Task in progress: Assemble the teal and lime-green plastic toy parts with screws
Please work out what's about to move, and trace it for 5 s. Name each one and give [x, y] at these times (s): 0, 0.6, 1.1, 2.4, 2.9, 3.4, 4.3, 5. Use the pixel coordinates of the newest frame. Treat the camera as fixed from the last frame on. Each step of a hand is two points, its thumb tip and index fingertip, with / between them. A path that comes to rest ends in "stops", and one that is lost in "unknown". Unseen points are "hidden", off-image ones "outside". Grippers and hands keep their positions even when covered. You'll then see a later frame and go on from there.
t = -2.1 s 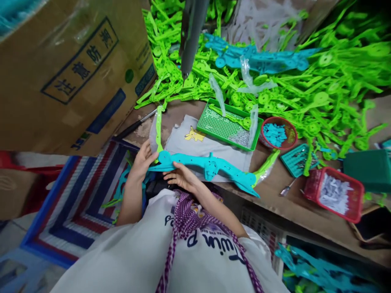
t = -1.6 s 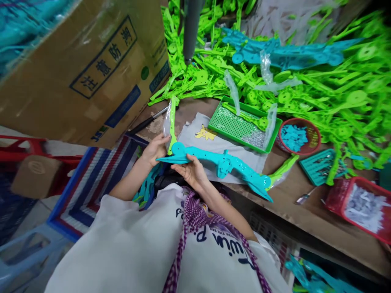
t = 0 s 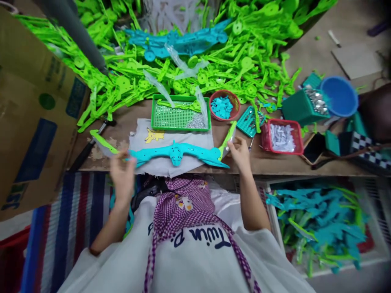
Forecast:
teal and lime-green toy bow: [176, 153] [176, 152] [177, 151] [175, 149] [178, 148] [175, 140] stops
left hand: [145, 158]/[143, 153] [227, 163]/[217, 160] [229, 164]/[219, 158] [160, 153]/[160, 147] [163, 154]/[161, 148] [162, 143]/[159, 137] [162, 139]/[160, 134] [162, 140]/[160, 134]
right hand: [227, 141]/[233, 137] [241, 128]/[241, 131] [259, 140]/[251, 136] [241, 140]/[242, 139] [258, 138]/[253, 137] [265, 95]/[262, 97] [289, 127]/[288, 131] [271, 131]/[268, 139]

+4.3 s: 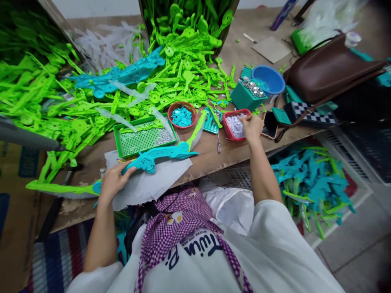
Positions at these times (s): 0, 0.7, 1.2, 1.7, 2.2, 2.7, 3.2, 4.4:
teal and lime-green toy bow: [147, 161] [148, 161] [148, 163] [148, 163] [149, 162] [148, 163] [149, 179] [149, 174]
small hammer with black handle: [57, 202] [57, 202] [57, 202] [57, 202] [57, 202] [57, 202] [57, 202] [212, 159]
left hand: [134, 167]/[133, 162] [135, 168]/[133, 163] [135, 168]/[133, 162] [135, 168]/[134, 162] [135, 168]/[134, 162] [135, 173]/[134, 166] [107, 190]/[106, 182] [175, 176]/[176, 161]
right hand: [242, 118]/[243, 121] [222, 130]/[224, 136] [168, 152]/[172, 157] [167, 151]/[169, 155] [166, 151]/[169, 154] [199, 154]/[201, 147] [185, 169]/[187, 155] [205, 166]/[203, 165]

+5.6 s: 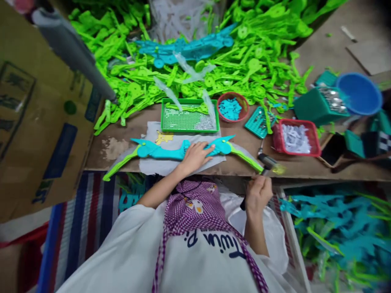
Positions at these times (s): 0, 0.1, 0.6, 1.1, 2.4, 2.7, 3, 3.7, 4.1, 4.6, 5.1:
teal and lime-green toy bow: [186, 150] [186, 149] [188, 155] [182, 157] [184, 158] [186, 157] [186, 158] [179, 158] [180, 163] [186, 157] [189, 153]
small hammer with black handle: [261, 178] [249, 169] [165, 166] [161, 163] [197, 141] [207, 118] [200, 108] [203, 113] stops
left hand: [212, 157]/[214, 147] [212, 156]/[215, 146] [109, 175]/[101, 179] [110, 174]/[110, 176] [126, 170]/[124, 166] [128, 169]/[124, 167] [127, 170]/[125, 167] [117, 181]/[116, 174] [91, 174]/[87, 171] [124, 150]/[121, 146] [125, 154]/[121, 146]
right hand: [259, 173]/[251, 180] [249, 166]/[240, 171] [157, 167]/[161, 169] [154, 163]/[163, 163] [187, 142]/[188, 138] [198, 115]/[200, 114] [190, 106]/[194, 104] [178, 159]/[178, 146] [181, 164]/[182, 157] [178, 154]/[181, 149] [263, 138]/[263, 139]

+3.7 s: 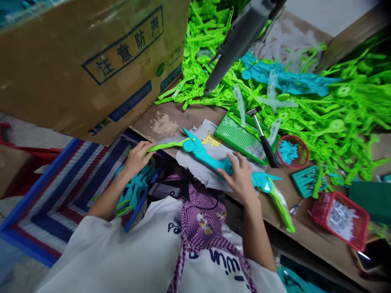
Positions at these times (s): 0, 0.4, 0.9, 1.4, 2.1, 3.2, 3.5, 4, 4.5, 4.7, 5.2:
teal and lime-green toy bow: [226, 167] [237, 174] [230, 170] [231, 167] [228, 168] [226, 166] [230, 167] [226, 165] [223, 161] [223, 162] [225, 164]
gray electric screwdriver: [238, 41] [238, 41] [238, 41] [238, 41] [238, 41] [260, 80] [214, 86] [182, 72] [173, 75] [169, 74] [196, 101]
left hand: [154, 153]/[156, 146] [152, 136]/[146, 130] [176, 129]/[173, 124] [177, 134]/[175, 124] [176, 133]/[175, 124] [176, 134]/[174, 124] [180, 135]/[176, 125] [180, 137]/[183, 134] [180, 138]/[182, 137] [179, 138]/[182, 135] [180, 137]/[184, 133]
right hand: [220, 167]/[225, 154] [228, 174]/[228, 168] [226, 162]/[226, 159] [326, 199]/[317, 199] [224, 57]/[273, 19] [231, 96]/[257, 71] [192, 89]/[192, 81] [172, 76]/[171, 90] [166, 81]/[170, 97] [160, 81]/[165, 95] [189, 109]/[188, 110]

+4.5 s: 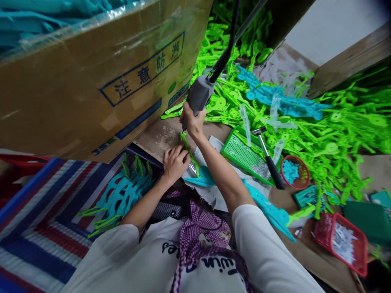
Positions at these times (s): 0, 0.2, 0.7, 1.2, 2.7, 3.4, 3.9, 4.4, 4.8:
teal and lime-green toy bow: [233, 183] [234, 184] [236, 187] [237, 189] [245, 191] [254, 196] [250, 198] [253, 196] [255, 195]
gray electric screwdriver: [196, 99] [190, 96] [227, 133] [214, 134] [286, 112] stops
left hand: [187, 154]/[189, 153] [187, 154]/[190, 151] [187, 154]/[191, 149] [187, 154]/[190, 152] [190, 137]/[182, 124] [176, 164]/[164, 149] [168, 174]/[162, 166] [172, 177]/[170, 168] [167, 177]/[170, 171]
right hand: [183, 101]/[183, 115] [176, 100]/[177, 112] [210, 134]/[204, 132] [196, 135]/[194, 143] [214, 185]/[219, 170] [218, 176]/[218, 171] [213, 182]/[215, 178] [176, 175]/[173, 165] [175, 174]/[173, 166]

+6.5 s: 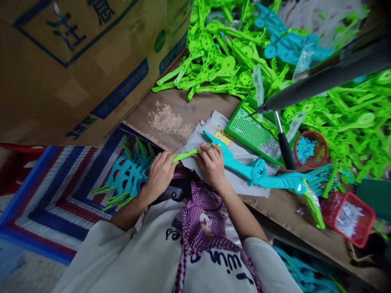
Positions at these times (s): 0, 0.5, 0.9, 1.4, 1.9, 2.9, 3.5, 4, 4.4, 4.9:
small metal hand tool: [302, 210] [302, 210] [302, 210] [302, 210] [302, 210] hidden hidden [213, 142] [213, 139] [214, 137]
left hand: [176, 161]/[179, 156] [176, 160]/[186, 155] [177, 161]/[188, 153] [181, 158]/[183, 154] [181, 161]/[183, 156] [184, 155]/[181, 153] [182, 157]/[183, 156] [181, 158]/[183, 157] [181, 158]/[183, 157] [184, 159]/[184, 157]
right hand: [195, 156]/[193, 150] [195, 155]/[193, 150] [195, 155]/[193, 150] [195, 154]/[194, 149] [195, 157]/[194, 151] [309, 205]/[305, 204] [358, 253]/[367, 255] [207, 136]/[200, 134] [207, 131]/[203, 134] [206, 125]/[200, 128]

